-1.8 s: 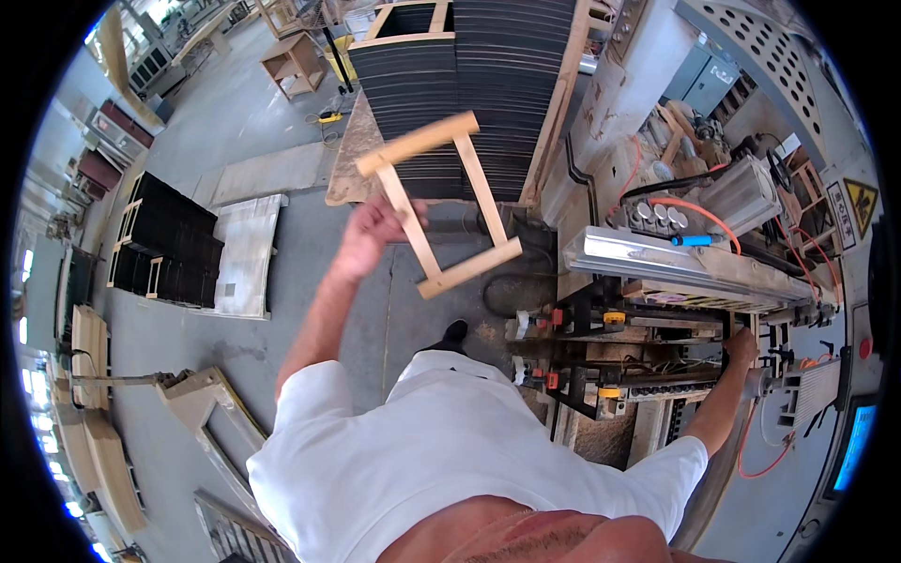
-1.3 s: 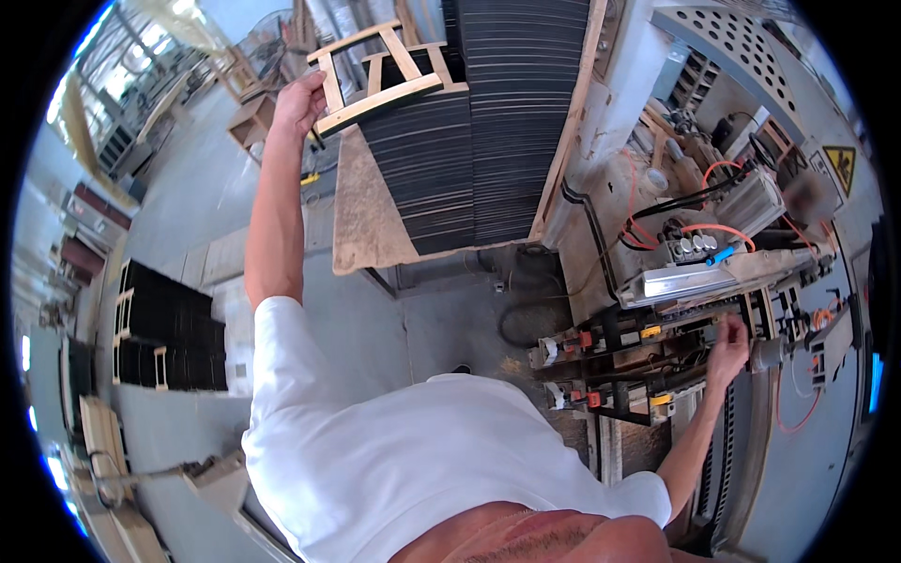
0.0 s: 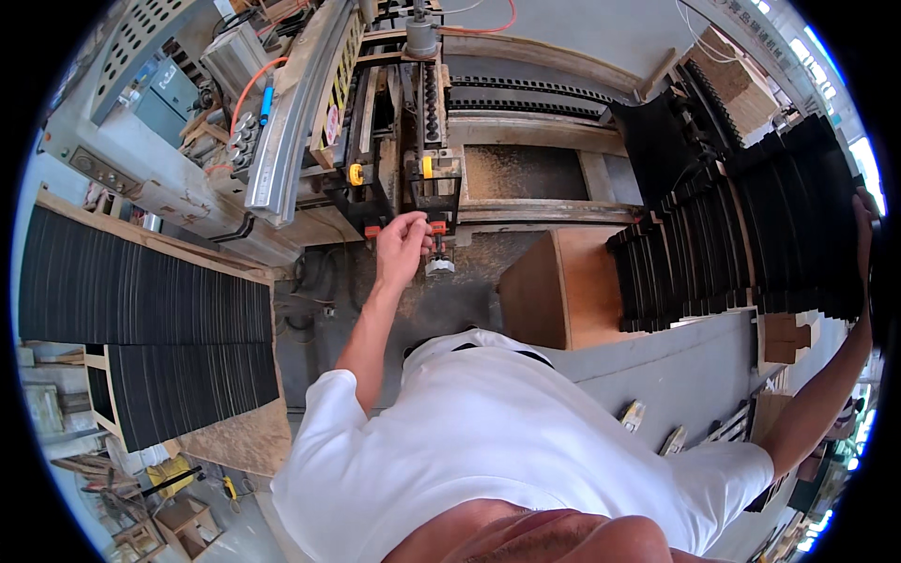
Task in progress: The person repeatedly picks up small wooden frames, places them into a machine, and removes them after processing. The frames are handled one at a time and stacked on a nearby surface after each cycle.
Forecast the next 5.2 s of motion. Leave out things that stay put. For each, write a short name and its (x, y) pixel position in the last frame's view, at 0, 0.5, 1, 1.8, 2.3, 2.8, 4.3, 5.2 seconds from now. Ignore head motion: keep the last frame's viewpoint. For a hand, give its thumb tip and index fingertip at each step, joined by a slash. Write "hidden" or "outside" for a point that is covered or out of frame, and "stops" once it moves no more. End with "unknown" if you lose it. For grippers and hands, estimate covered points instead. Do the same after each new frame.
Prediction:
small wooden frame: (391, 46) (391, 46) (391, 46) (391, 94) (393, 105) (399, 130) (396, 247) (313, 313)
small wooden frame: hidden (815, 115) (667, 151) (528, 101) (405, 92) (401, 84) (377, 46) (383, 48)
left hand: (422, 221)/(426, 216) (383, 120)/(389, 122) (357, 59)/(371, 77) (373, 108)/(385, 109) (352, 130)/(386, 121) (387, 146)/(395, 142) (381, 271)/(388, 264) (311, 339)/(306, 333)

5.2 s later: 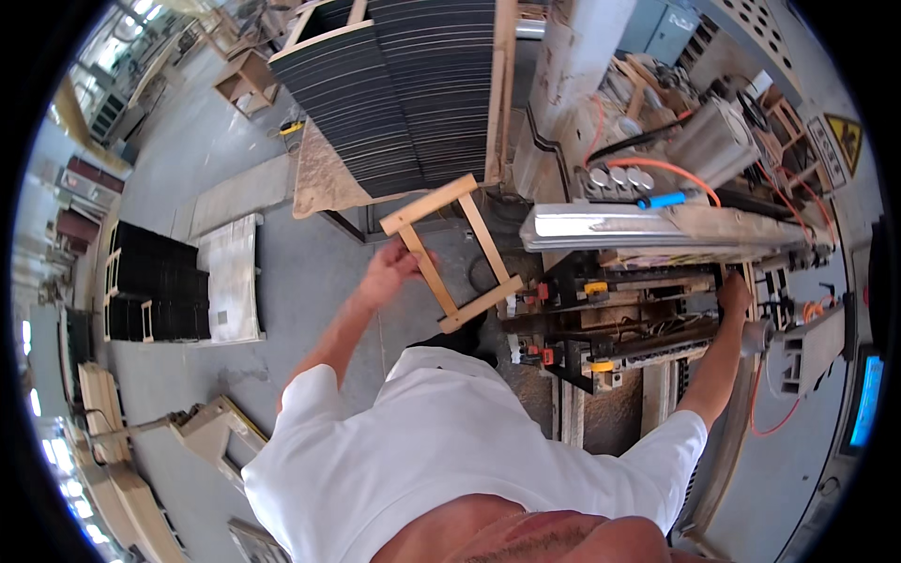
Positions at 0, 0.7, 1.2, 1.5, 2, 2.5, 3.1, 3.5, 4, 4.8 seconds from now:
small wooden frame: (450, 253) (309, 25) (326, 16) stops
small wooden frame: (738, 289) (738, 303) (738, 303) (738, 303) (738, 303) (738, 303) (738, 303) (734, 301) (690, 328) (585, 337)
small wooden frame: hidden hidden hidden hidden hidden hidden outside (665, 510) (688, 330) (709, 309)
left hand: (422, 254)/(430, 244) (267, 21)/(279, 19) (267, 6)/(276, 5) (314, 86)/(345, 83) (515, 369)/(521, 371) (624, 344)/(626, 347) (722, 291)/(708, 300) (719, 290)/(714, 291) (650, 319)/(661, 320) (546, 319)/(558, 322)
right hand: (726, 293)/(734, 283) (682, 302)/(692, 299) (592, 334)/(601, 331) (628, 417)/(654, 408) unknown

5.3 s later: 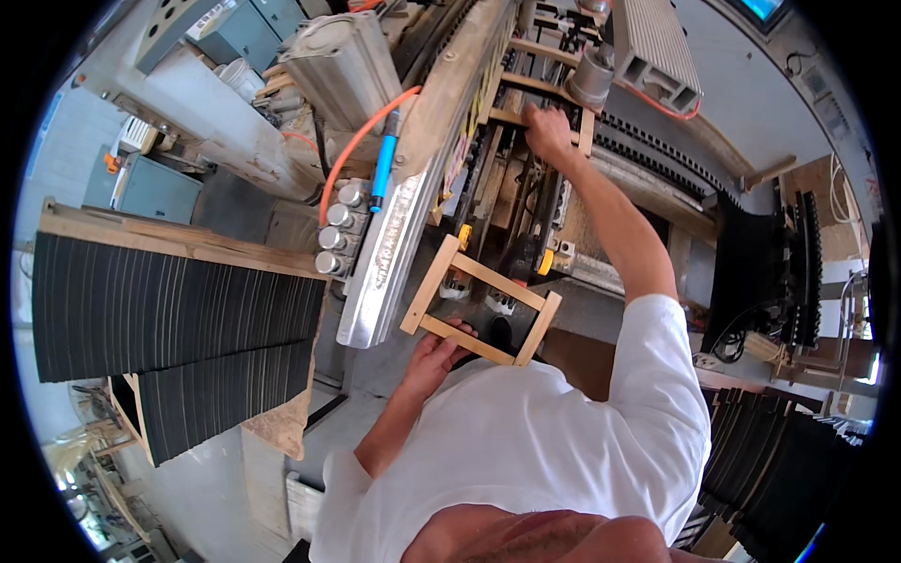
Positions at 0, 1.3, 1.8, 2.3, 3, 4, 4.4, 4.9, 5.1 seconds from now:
small wooden frame: (481, 305) (471, 322) (441, 327) (437, 341) (361, 386) (131, 378) (117, 378) (114, 412) (125, 413)
small wooden frame: (538, 110) (531, 66) (524, 67) (534, 58) (530, 67) (550, 83) stops
left hand: (453, 339)/(460, 323) (451, 345)/(455, 335) (431, 354)/(431, 345) (431, 364)/(431, 355) (357, 417)/(350, 406) (111, 411)/(107, 400) (146, 400)/(145, 391) (124, 407)/(104, 388) (360, 409)/(358, 389)
right hand: (533, 130)/(531, 117) (531, 82)/(527, 78) (517, 85)/(509, 76) (523, 89)/(518, 76) (527, 90)/(523, 71) (497, 294)/(498, 288) (482, 335)/(485, 328) (710, 435)/(727, 429) unknown

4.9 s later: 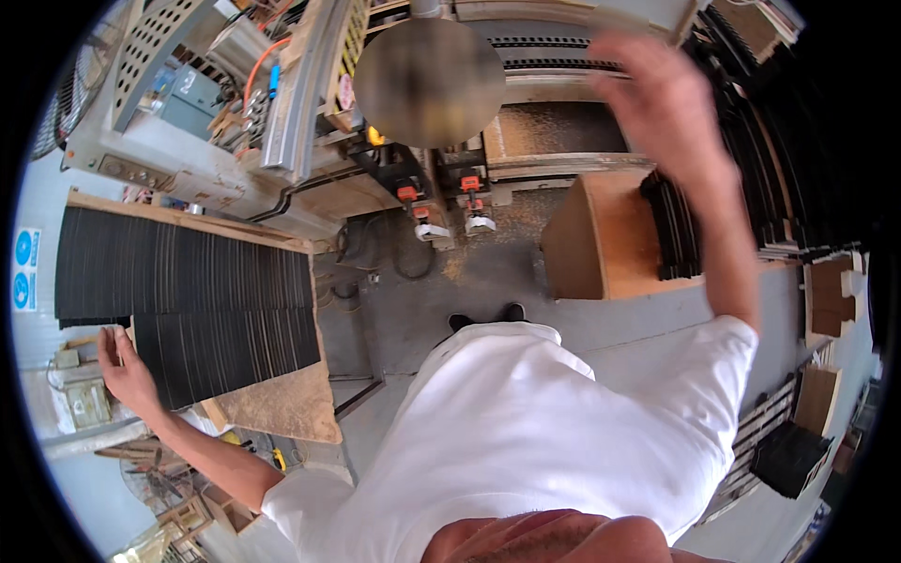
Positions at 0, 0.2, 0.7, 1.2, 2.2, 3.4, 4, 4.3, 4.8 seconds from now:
small wooden frame: (393, 9) (393, 9) (393, 9) (393, 9) (411, 34) (411, 166) (401, 207) (397, 223) (399, 235)
small wooden frame: hidden hidden hidden hidden (519, 21) (405, 40) (401, 15) (398, 19) (393, 23)
left hand: (125, 329)/(111, 324) (295, 234)/(292, 219) (435, 104)/(437, 101) (397, 37)/(410, 42) (413, 58)/(420, 60) (410, 212)/(414, 201) unknown

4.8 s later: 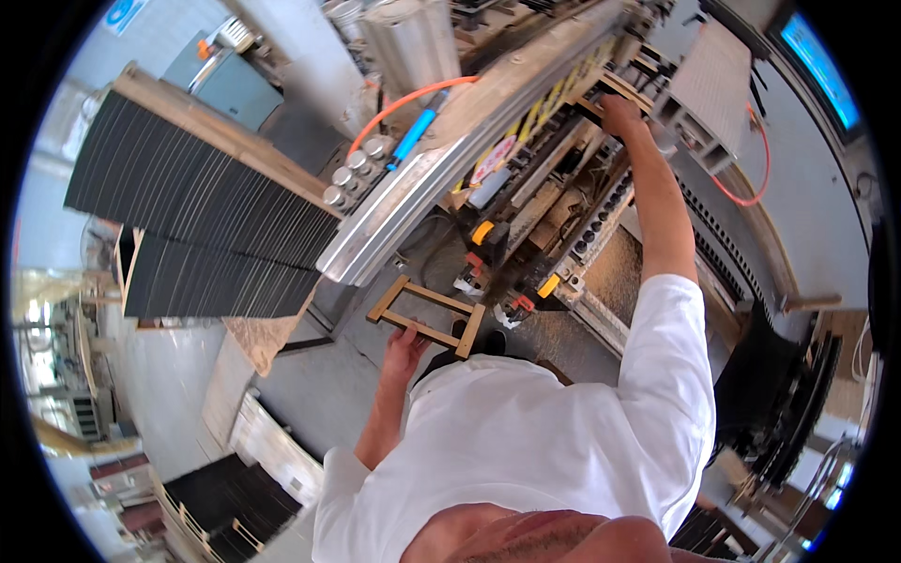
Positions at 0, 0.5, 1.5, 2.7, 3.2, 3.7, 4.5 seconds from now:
small wooden frame: (427, 315) (399, 319) (133, 230) (121, 257) stops
small wooden frame: (614, 101) (620, 98) (637, 109) (637, 109) (637, 109) (637, 109) hidden
left hand: (411, 325)/(417, 319) (395, 328)/(396, 321) (114, 256)/(123, 251) (159, 265)/(153, 245) (512, 392)/(523, 382) (478, 333)/(484, 324) (442, 317)/(439, 311)
right hand: (609, 122)/(606, 108) (615, 119)/(613, 105) (551, 205)/(556, 194) (607, 447)/(623, 444) unknown

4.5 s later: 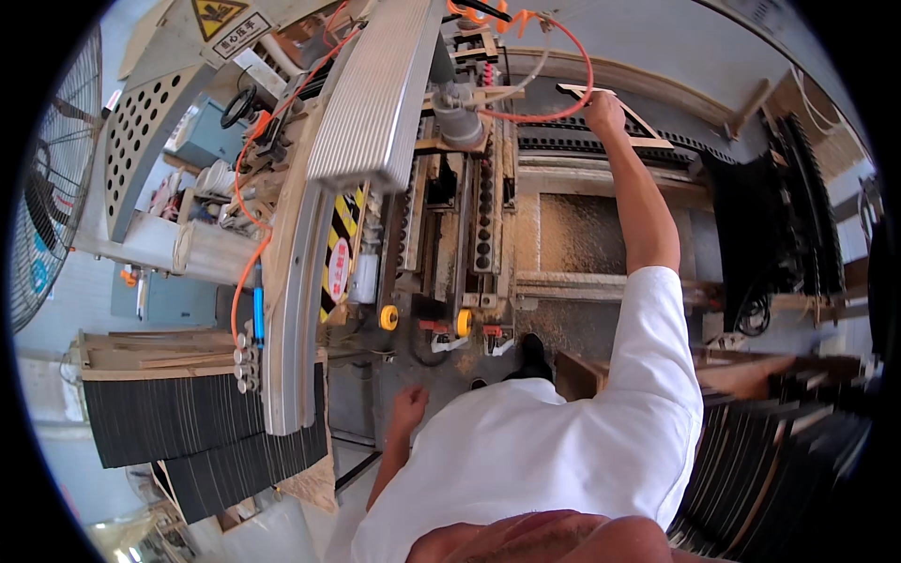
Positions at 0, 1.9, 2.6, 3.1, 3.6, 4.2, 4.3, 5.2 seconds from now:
small wooden frame: hidden (442, 156) (443, 226) (436, 373) (400, 388) (407, 388) (409, 389) (395, 405)
small wooden frame: (614, 117) (573, 180) (430, 211) (432, 181) (431, 137) (425, 117) (425, 118) (437, 108)
left hand: (426, 394)/(423, 390) (407, 170)/(414, 170) (433, 241)/(434, 230) (420, 399)/(423, 382) (402, 419)/(397, 405) (409, 410)/(408, 400) (411, 410)/(409, 400) (401, 417)/(399, 408)
right hand: (593, 105)/(589, 100) (577, 208)/(563, 193) (448, 237)/(428, 220) (438, 208)/(424, 190) (431, 157)/(429, 154) (432, 141)/(428, 135) (427, 140)/(425, 135) (436, 134)/(426, 118)

